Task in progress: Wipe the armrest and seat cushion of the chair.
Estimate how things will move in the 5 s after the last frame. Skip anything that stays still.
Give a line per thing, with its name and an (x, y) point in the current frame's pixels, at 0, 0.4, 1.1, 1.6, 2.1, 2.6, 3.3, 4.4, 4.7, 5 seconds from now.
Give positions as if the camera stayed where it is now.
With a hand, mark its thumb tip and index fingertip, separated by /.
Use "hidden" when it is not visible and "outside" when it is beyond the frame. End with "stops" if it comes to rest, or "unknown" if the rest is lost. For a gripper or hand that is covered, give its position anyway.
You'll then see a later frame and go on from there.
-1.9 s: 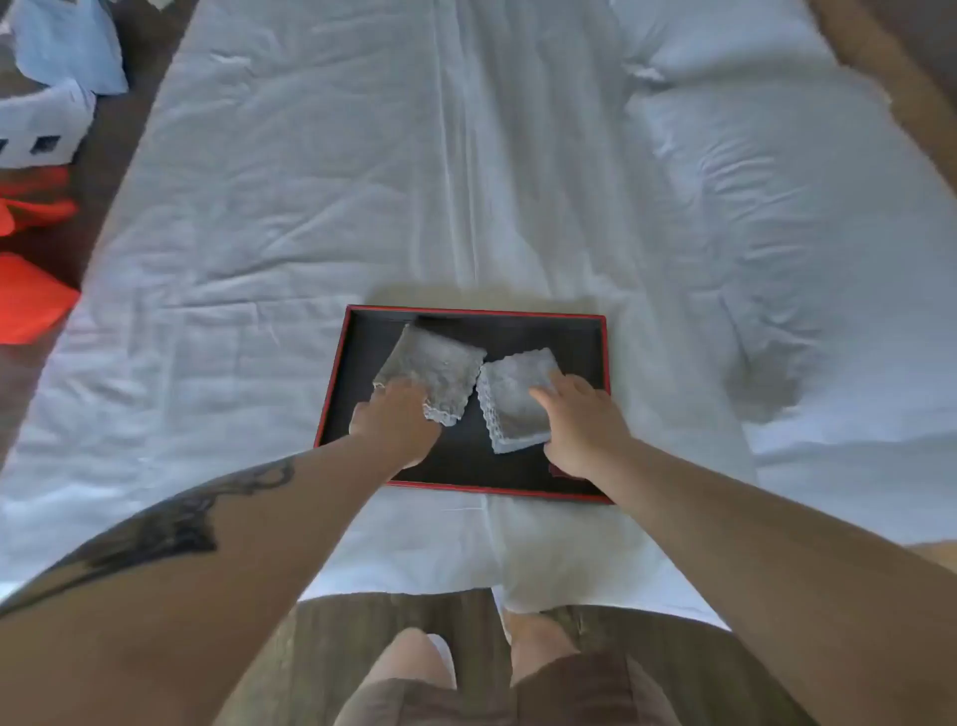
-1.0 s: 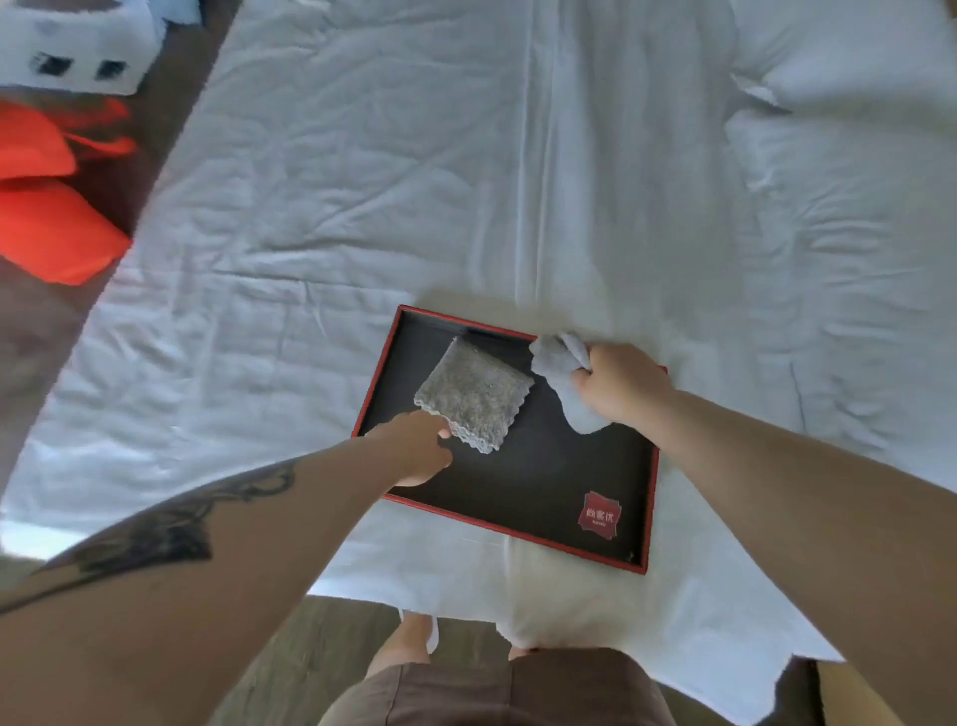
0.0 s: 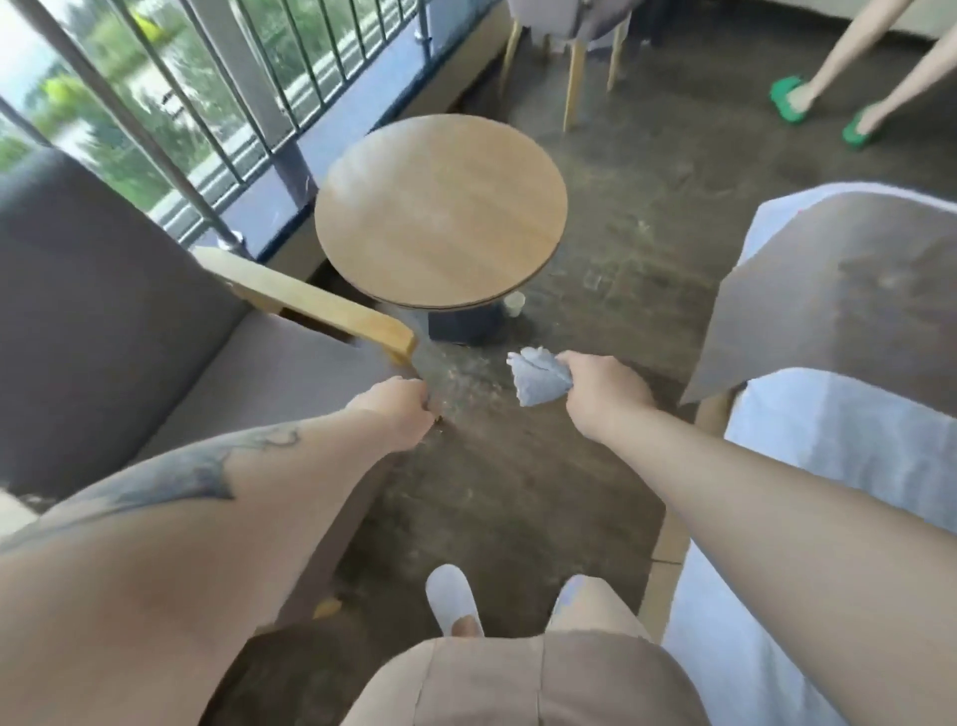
light blue folded cloth: (538, 376) (444, 355) (110, 613) (183, 563) (144, 617) (184, 665) (173, 641) (181, 662) (178, 657) (167, 648)
left hand: (425, 407)/(425, 403) (338, 438)/(331, 430) outside/(17, 699) (41, 628)/(60, 605) (22, 602)/(57, 577) (76, 613)/(101, 571) (103, 640)/(136, 590) (106, 616)/(127, 568) stops
right hand: (585, 384)/(553, 371) (479, 336)/(457, 347) (144, 582)/(127, 588) (206, 554)/(187, 549) (147, 640)/(163, 592) (177, 721)/(202, 652) (148, 678)/(173, 628) (147, 692)/(176, 648) (145, 692)/(172, 645) (136, 686)/(162, 638)

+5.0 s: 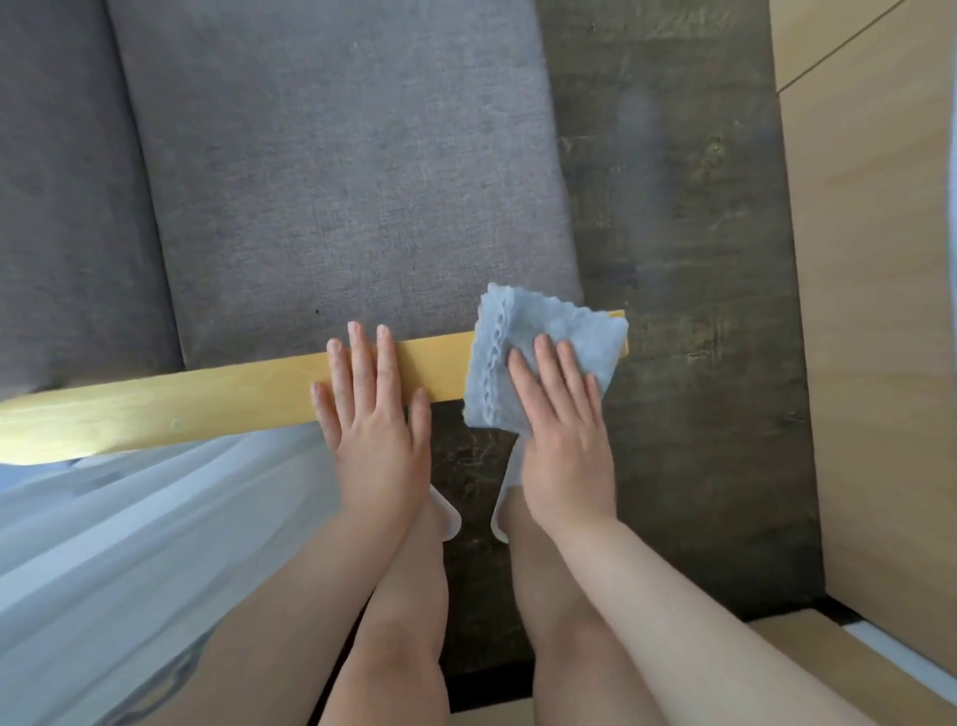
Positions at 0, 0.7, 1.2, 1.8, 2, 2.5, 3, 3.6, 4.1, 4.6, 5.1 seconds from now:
light blue folded cloth: (541, 356) (561, 330) (586, 305) (562, 362) (608, 290) (609, 387) (628, 329) (523, 355) (534, 327) (483, 375) (538, 324)
left hand: (410, 386)/(373, 326) (410, 394)/(397, 337) (402, 395)/(399, 338) (462, 388)/(476, 331) (460, 389)/(475, 328) (468, 396)/(474, 329) (443, 395)/(453, 335) (382, 406)/(370, 341) (366, 411)/(350, 345) (366, 411)/(355, 344) (356, 387)/(358, 340)
right hand: (543, 414)/(525, 352) (577, 377)/(544, 318) (562, 328)/(555, 299) (536, 410)/(532, 359) (605, 333)/(621, 282) (607, 387)/(614, 368) (603, 373)/(641, 334) (526, 405)/(497, 356) (509, 378)/(501, 315) (500, 435)/(457, 384) (524, 385)/(512, 321)

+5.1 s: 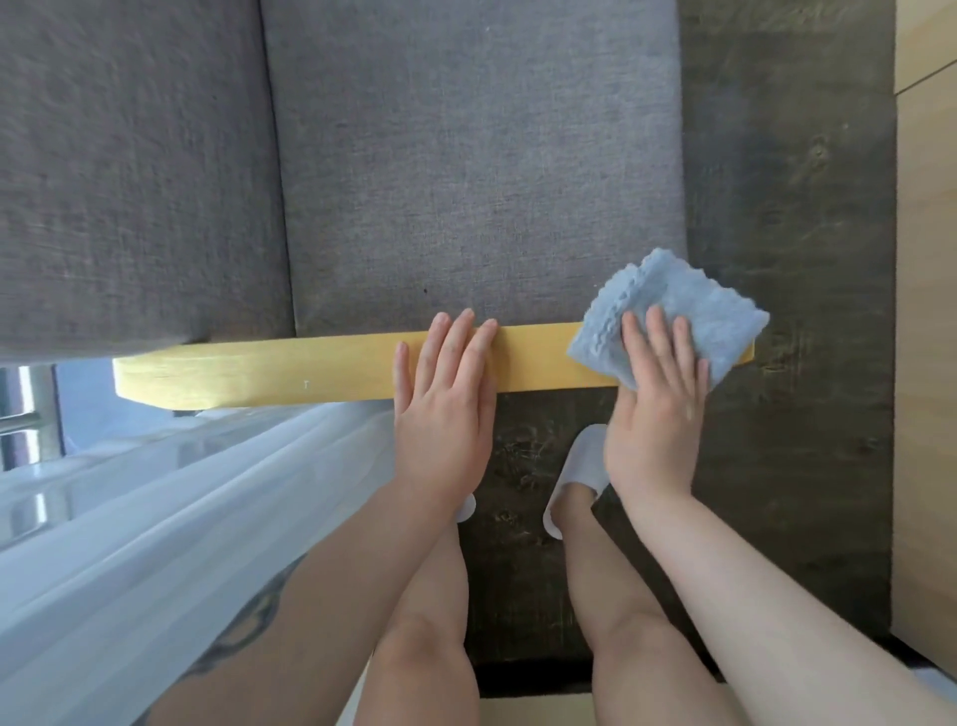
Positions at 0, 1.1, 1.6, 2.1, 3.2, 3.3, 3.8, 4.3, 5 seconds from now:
light blue folded cloth: (667, 319) (562, 324) (536, 360) (682, 321) (607, 319) (613, 331) (527, 232) (488, 343) (534, 352)
left hand: (478, 365)/(483, 320) (438, 374)/(436, 309) (399, 395)/(390, 334) (418, 388)/(390, 327) (511, 349)/(434, 331) (513, 348)/(437, 331) (565, 341)/(498, 370) (638, 321)/(590, 384) (637, 300)/(599, 398)
right hand: (644, 380)/(638, 314) (540, 377)/(523, 318) (546, 416)/(506, 363) (642, 385)/(657, 312) (646, 361)/(584, 338) (653, 353)/(594, 355) (590, 214)/(520, 236) (545, 297)/(511, 360) (571, 301)/(564, 375)

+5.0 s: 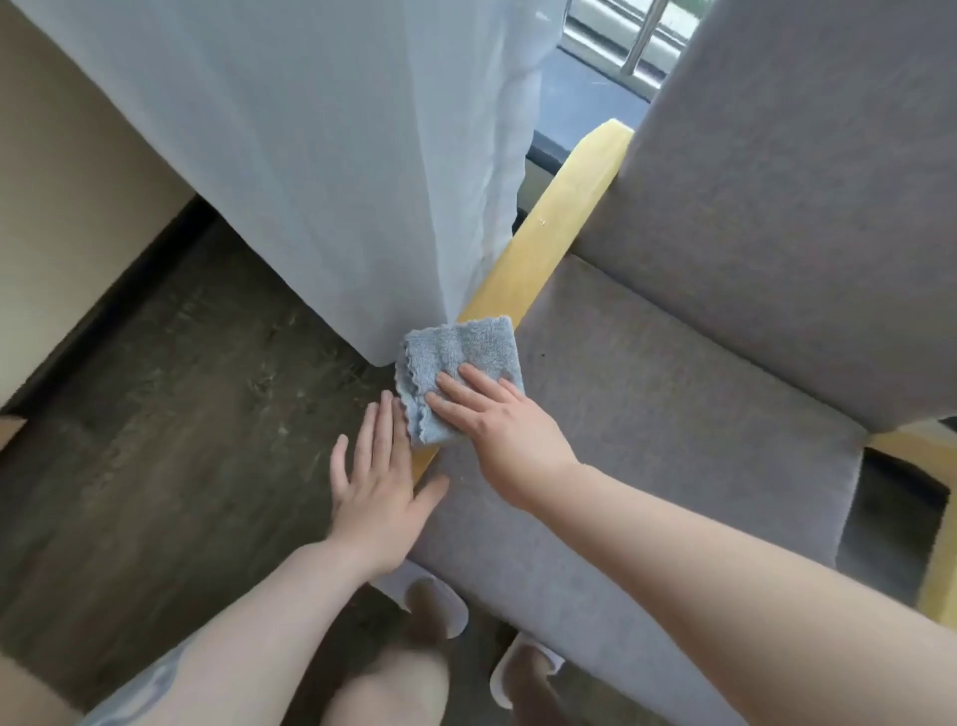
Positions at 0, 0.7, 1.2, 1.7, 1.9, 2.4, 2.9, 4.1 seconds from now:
light blue folded cloth: (458, 376) (448, 377) (441, 376) (479, 342) (474, 334) (456, 370) (424, 351) (513, 259)
left hand: (442, 472)/(391, 397) (437, 444)/(369, 406) (417, 436)/(355, 403) (447, 410)/(411, 378) (458, 394)/(419, 372) (384, 500)/(341, 467) (367, 507)/(328, 488) (473, 298)/(435, 271)
right hand: (473, 429)/(426, 385) (474, 425)/(432, 404) (452, 434)/(407, 398) (508, 382)/(458, 353) (493, 380)/(445, 342) (493, 403)/(436, 390) (390, 364)/(411, 370) (514, 304)/(490, 264)

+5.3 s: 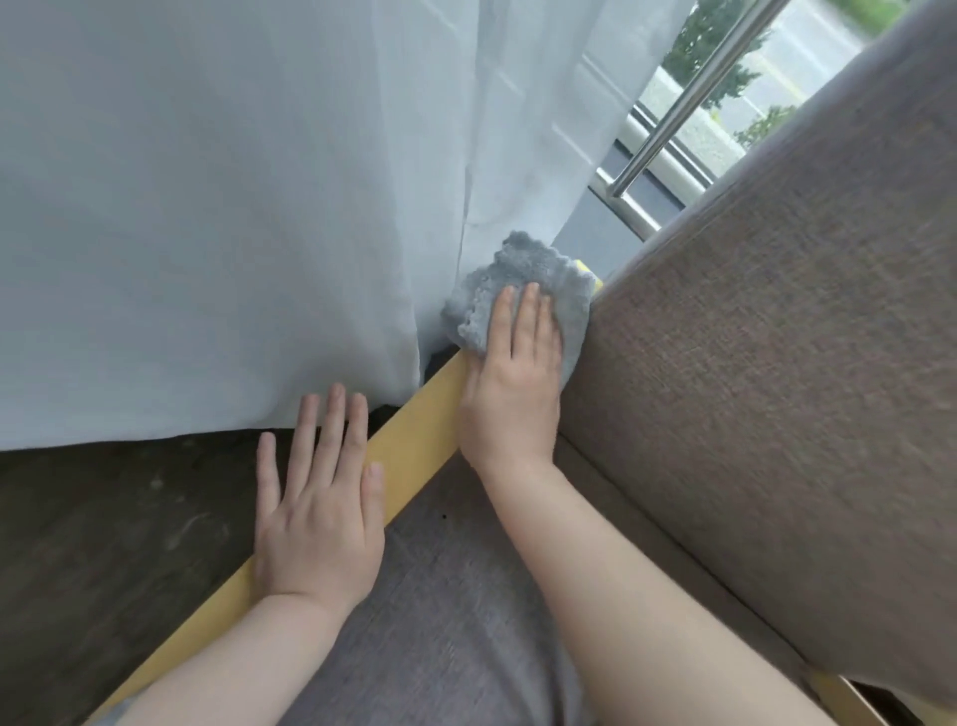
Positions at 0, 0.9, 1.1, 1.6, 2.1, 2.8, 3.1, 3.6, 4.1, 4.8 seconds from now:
light blue folded cloth: (523, 299) (496, 345) (379, 458) (325, 541) (182, 632) (214, 608) (306, 547) (361, 445) (328, 521) (576, 240)
left hand: (370, 460)/(348, 399) (279, 550)/(250, 484) (162, 686)/(113, 618) outside/(71, 677) outside outside outside/(40, 724) (151, 697)/(112, 629) (225, 618)/(193, 550) (366, 508)/(369, 437)
right hand: (488, 361)/(515, 302) (511, 418)/(481, 350) (406, 522)/(361, 461) (361, 590)/(301, 551) (200, 696)/(148, 643) (256, 653)/(184, 617) (344, 604)/(275, 563) (356, 520)/(322, 451) (344, 572)/(295, 527) (543, 270)/(568, 221)

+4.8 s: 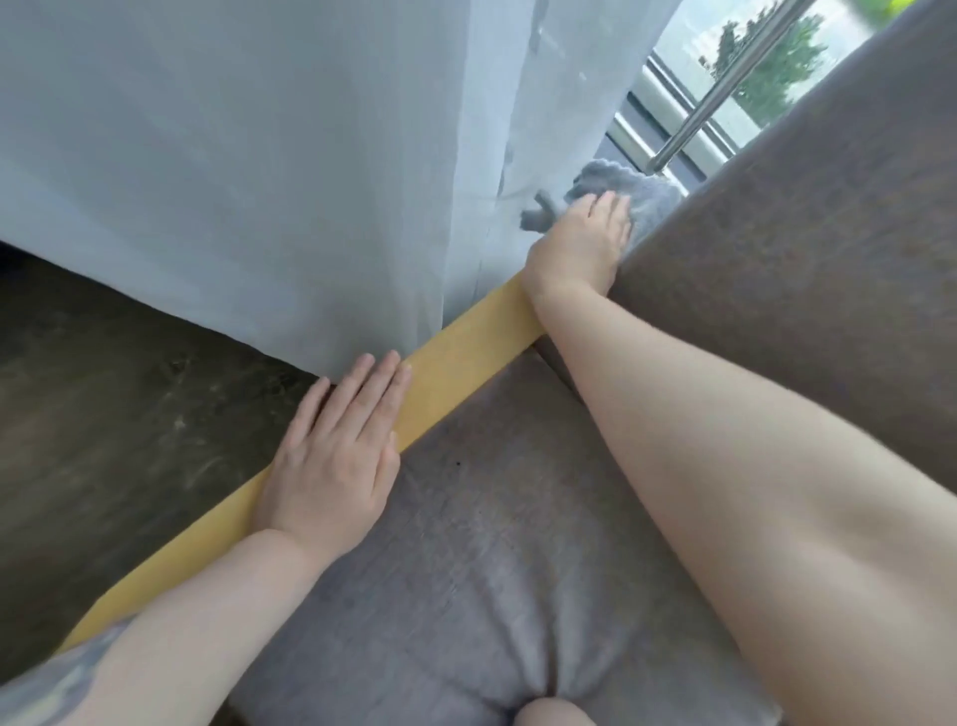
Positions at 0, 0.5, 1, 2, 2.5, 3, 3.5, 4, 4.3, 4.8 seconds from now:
light blue folded cloth: (613, 202) (466, 327) (351, 454) (194, 557) (194, 568) (312, 461) (314, 462) (485, 341) (515, 288) (470, 396)
left hand: (387, 431)/(396, 365) (380, 428)/(379, 365) (180, 590)/(123, 535) (155, 656)/(94, 603) (177, 663)/(91, 603) (203, 656)/(55, 616) (294, 567)/(205, 500) (327, 542)/(245, 458) (335, 533)/(264, 452) (254, 580)/(219, 502)
right hand: (578, 228)/(607, 184) (441, 381)/(446, 319) (356, 521)/(333, 472) (198, 618)/(157, 568) (237, 609)/(179, 585) (338, 527)/(280, 466) (309, 526)/(280, 458) (499, 417)/(463, 350) (497, 326)/(492, 256) (464, 415)/(470, 428)

